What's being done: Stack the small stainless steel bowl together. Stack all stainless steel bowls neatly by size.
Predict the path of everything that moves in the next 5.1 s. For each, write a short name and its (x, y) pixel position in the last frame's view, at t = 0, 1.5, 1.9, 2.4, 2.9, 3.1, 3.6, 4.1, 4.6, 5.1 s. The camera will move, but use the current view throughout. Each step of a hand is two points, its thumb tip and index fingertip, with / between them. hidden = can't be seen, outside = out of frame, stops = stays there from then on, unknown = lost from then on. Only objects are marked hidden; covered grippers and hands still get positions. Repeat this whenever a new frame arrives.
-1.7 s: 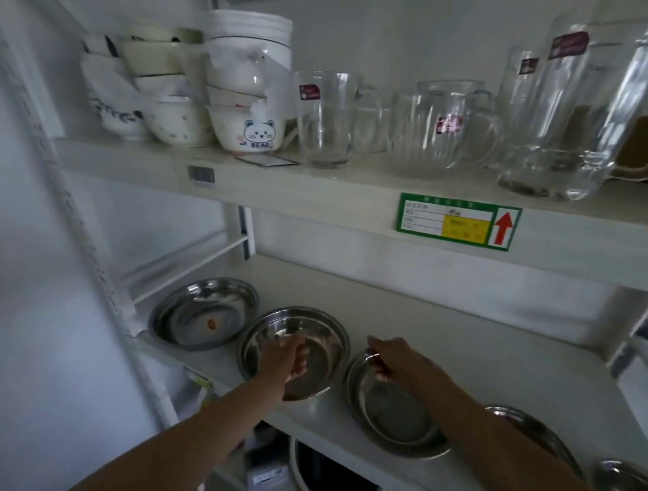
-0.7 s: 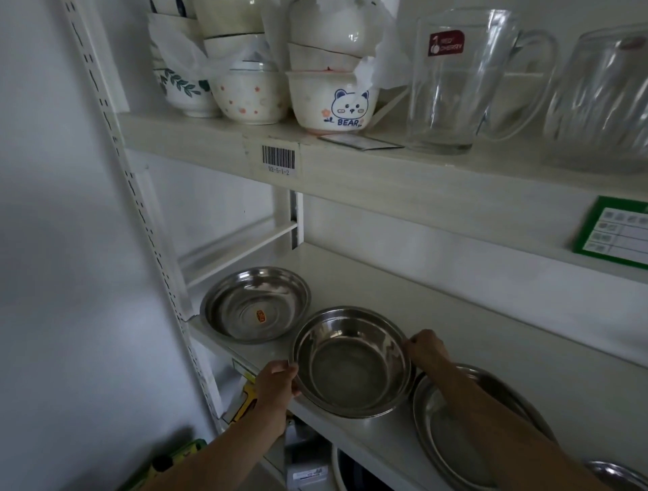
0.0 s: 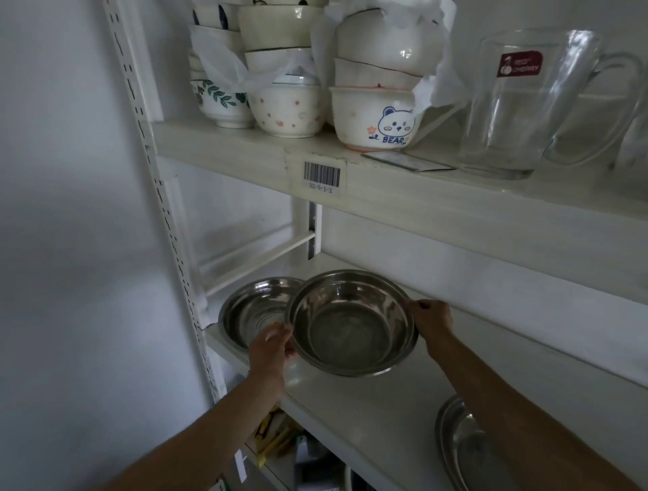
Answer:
largest steel bowl with orange sticker: (258, 314) (258, 314) (258, 314) (277, 321) (312, 339) (326, 350) (345, 368) (343, 375) stops
large deep steel bowl: (351, 323) (272, 315) (274, 315) (279, 318) (314, 335) (328, 347) (346, 365) (345, 371) stops
medium steel bowl: (481, 450) (481, 450) (481, 450) (481, 450) (481, 450) (481, 450) (481, 450) (481, 450) (502, 463) (496, 460)
left hand: (290, 329)/(293, 327) (220, 319)/(225, 328) (222, 317)/(226, 322) (233, 319)/(231, 324) (264, 325)/(268, 330) (277, 331)/(282, 338) (294, 342)/(299, 346) (347, 331)/(345, 327) (433, 442)/(442, 454) (446, 435)/(452, 450)
right hand: (407, 302)/(407, 315) (323, 306)/(322, 309) (324, 307)/(328, 308) (334, 309)/(334, 323) (375, 338)/(371, 349) (391, 355)/(385, 366) (410, 378)/(403, 388) (436, 376)/(436, 376) outside outside

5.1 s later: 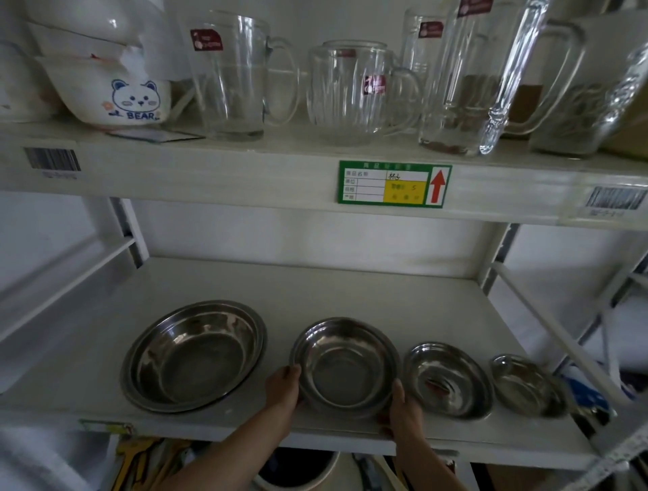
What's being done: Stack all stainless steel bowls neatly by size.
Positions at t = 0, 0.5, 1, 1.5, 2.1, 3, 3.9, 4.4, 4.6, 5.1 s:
largest steel bowl with orange sticker: (194, 358) (194, 358) (194, 358) (194, 358) (194, 358) (192, 358) (251, 358) (304, 360) stops
large deep steel bowl: (195, 355) (195, 355) (195, 355) (195, 355) (195, 355) (194, 356) (252, 355) (305, 357) stops
medium steel bowl: (344, 366) (344, 348) (261, 310) (200, 336) (202, 346) (202, 356) (256, 356) (307, 357) stops
left hand: (298, 367)/(305, 375) (294, 352)/(298, 359) (202, 319)/(209, 318) (137, 350)/(144, 356) (145, 358)/(134, 366) (140, 350)/(146, 360) (203, 344)/(206, 352) (258, 343)/(258, 352) (258, 345)/(258, 355) (292, 307)/(282, 301)
right hand: (393, 380)/(378, 398) (392, 365)/(380, 374) (308, 317)/(293, 332) (247, 333)/(242, 343) (245, 346)/(255, 347) (243, 329)/(262, 334) (311, 340)/(308, 356) (363, 347)/(357, 362) (363, 345)/(358, 360) (381, 323)/(382, 332)

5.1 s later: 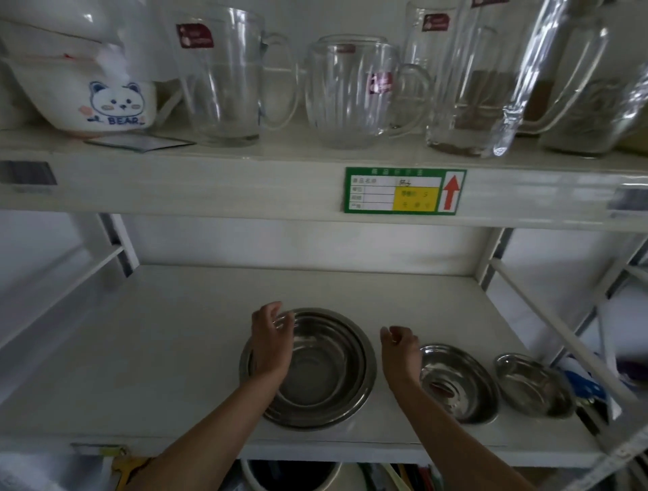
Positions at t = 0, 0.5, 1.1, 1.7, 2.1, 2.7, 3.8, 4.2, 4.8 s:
small steel bowl with red sticker: (456, 384) (456, 384) (449, 382) (450, 376) (416, 335) (315, 337) (303, 360) (303, 362) (307, 364)
smallest steel bowl: (535, 385) (535, 385) (524, 385) (525, 380) (494, 345) (406, 311) (311, 355) (308, 359) (307, 363)
left hand: (291, 316)/(280, 309) (417, 356)/(410, 352) (428, 389)/(416, 394) (427, 382)/(422, 388) (390, 348)/(388, 349) (293, 348)/(299, 348) (274, 380)/(270, 372) (258, 366)/(260, 369) (283, 353)/(241, 350)
right hand: (383, 328)/(384, 337) (501, 347)/(499, 355) (566, 405)/(552, 427) (552, 403)/(545, 409) (521, 368)/(513, 370) (431, 328)/(423, 333) (335, 350)/(338, 366) (330, 357)/(338, 369) (335, 348)/(368, 341)

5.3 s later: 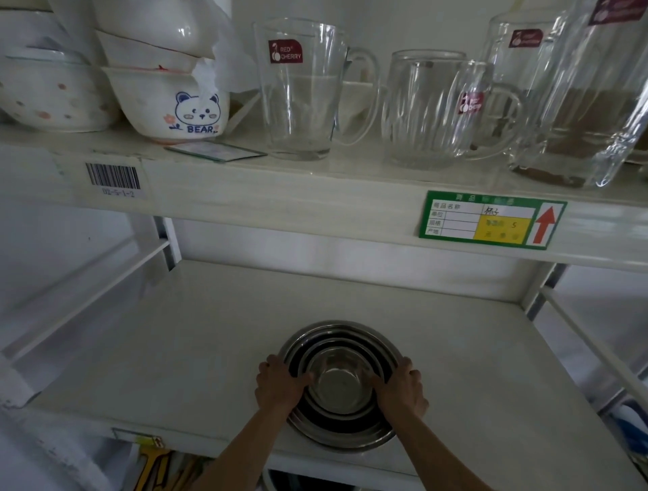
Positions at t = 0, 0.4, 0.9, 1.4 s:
left hand: (315, 370)/(274, 359) (313, 370)/(268, 355) (314, 369)/(267, 351) (335, 338)/(327, 320)
right hand: (367, 370)/(405, 363) (369, 369)/(406, 364) (368, 366)/(409, 360) (386, 340)/(397, 332)

